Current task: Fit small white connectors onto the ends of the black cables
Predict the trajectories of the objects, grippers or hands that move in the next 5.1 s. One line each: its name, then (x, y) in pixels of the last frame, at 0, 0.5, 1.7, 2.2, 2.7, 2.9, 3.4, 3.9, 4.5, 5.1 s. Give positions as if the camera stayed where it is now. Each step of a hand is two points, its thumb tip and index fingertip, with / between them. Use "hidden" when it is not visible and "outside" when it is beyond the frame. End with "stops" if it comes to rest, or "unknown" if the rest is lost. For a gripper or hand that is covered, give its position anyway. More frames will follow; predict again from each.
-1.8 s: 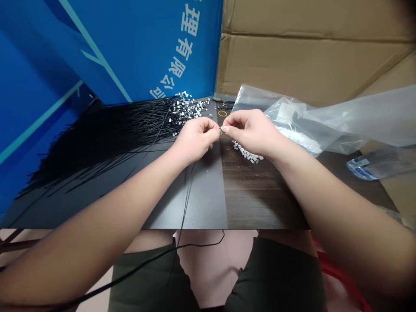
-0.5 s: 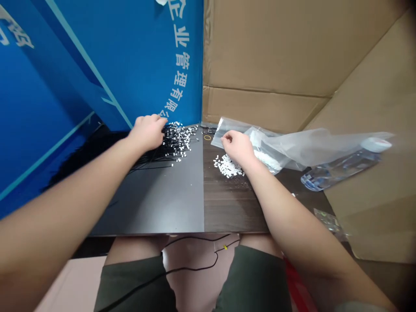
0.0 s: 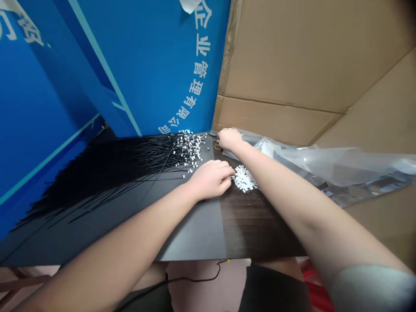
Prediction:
thin black cable: hidden hidden hidden (269, 208) (259, 215) (254, 222) (256, 227) (248, 223) stops
left hand: (228, 179)/(232, 181) (226, 171)/(233, 172) (219, 165)/(223, 164) (230, 172)/(229, 173) unknown

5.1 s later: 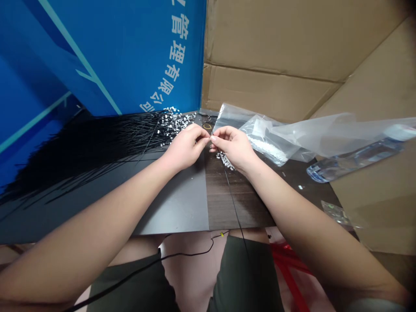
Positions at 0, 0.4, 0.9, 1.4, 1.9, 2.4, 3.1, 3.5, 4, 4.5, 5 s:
thin black cable: (233, 199) (234, 200) (234, 200) (234, 197) (235, 196) (236, 196) (236, 196) (238, 196) (239, 198) (238, 197) (240, 194)
left hand: (208, 139)/(208, 144) (211, 139)/(210, 141) (211, 140)/(209, 143) (208, 136)/(206, 137) (207, 136)/(205, 136) (207, 136)/(205, 136) (210, 141)/(208, 141) (212, 138)/(208, 142) (213, 141)/(209, 143) (208, 137)/(204, 139) (208, 138)/(204, 139)
right hand: (208, 137)/(216, 138) (210, 136)/(216, 136) (210, 136)/(217, 136) (207, 140)/(213, 142) (206, 143)/(212, 144) (205, 142)/(211, 145) (209, 135)/(214, 139) (209, 135)/(215, 140) (211, 136)/(216, 139) (207, 138)/(215, 141) (209, 144)/(213, 144)

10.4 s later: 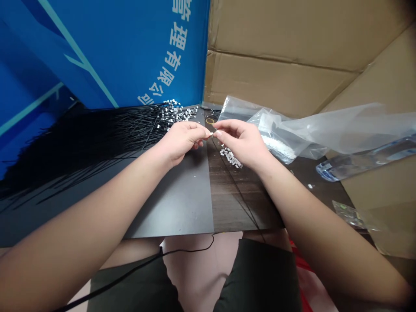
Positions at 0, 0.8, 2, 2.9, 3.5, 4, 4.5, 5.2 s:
thin black cable: (240, 192) (215, 206) (213, 209) (186, 207) (177, 207) (169, 205) stops

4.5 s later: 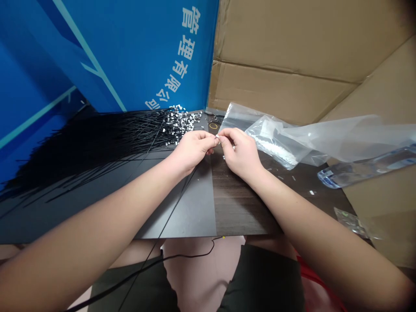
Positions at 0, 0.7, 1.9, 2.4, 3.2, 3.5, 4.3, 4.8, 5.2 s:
thin black cable: hidden hidden hidden hidden (246, 34) (239, 101) (227, 207) (224, 212) (224, 209)
left hand: (220, 143)/(214, 148) (220, 143)/(215, 147) (239, 166)/(231, 173) (233, 155)/(229, 164) (190, 116)/(189, 114) (193, 105)/(199, 120) (226, 144)/(220, 150) (232, 145)/(224, 150) (232, 144)/(225, 150)
right hand: (223, 138)/(218, 142) (222, 139)/(218, 142) (220, 120)/(217, 124) (215, 113)/(214, 117) outside unknown

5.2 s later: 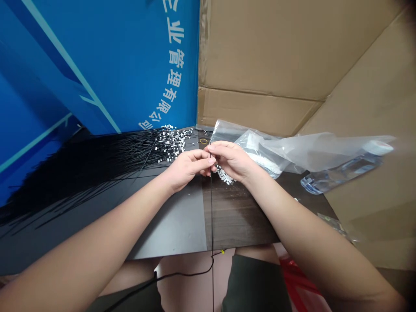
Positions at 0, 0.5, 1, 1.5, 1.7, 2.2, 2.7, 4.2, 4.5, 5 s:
thin black cable: (212, 224) (213, 224) (214, 221) (217, 209) (217, 204) (217, 212) (216, 216) (217, 222) stops
left hand: (217, 161)/(212, 166) (218, 163)/(212, 168) (213, 155)/(210, 162) (216, 168)/(214, 169) (215, 172)/(213, 171) (213, 166)/(210, 167) (209, 152)/(201, 148) (207, 145)/(203, 146) (206, 144)/(201, 147) (206, 141)/(203, 149)
right hand: (207, 147)/(207, 152) (209, 144)/(210, 146) (211, 143)/(213, 147) (226, 130)/(228, 134) (228, 128)/(229, 132) (220, 133)/(223, 139) (212, 143)/(214, 148) (205, 152)/(203, 156) (207, 149)/(207, 153) (208, 150)/(208, 153)

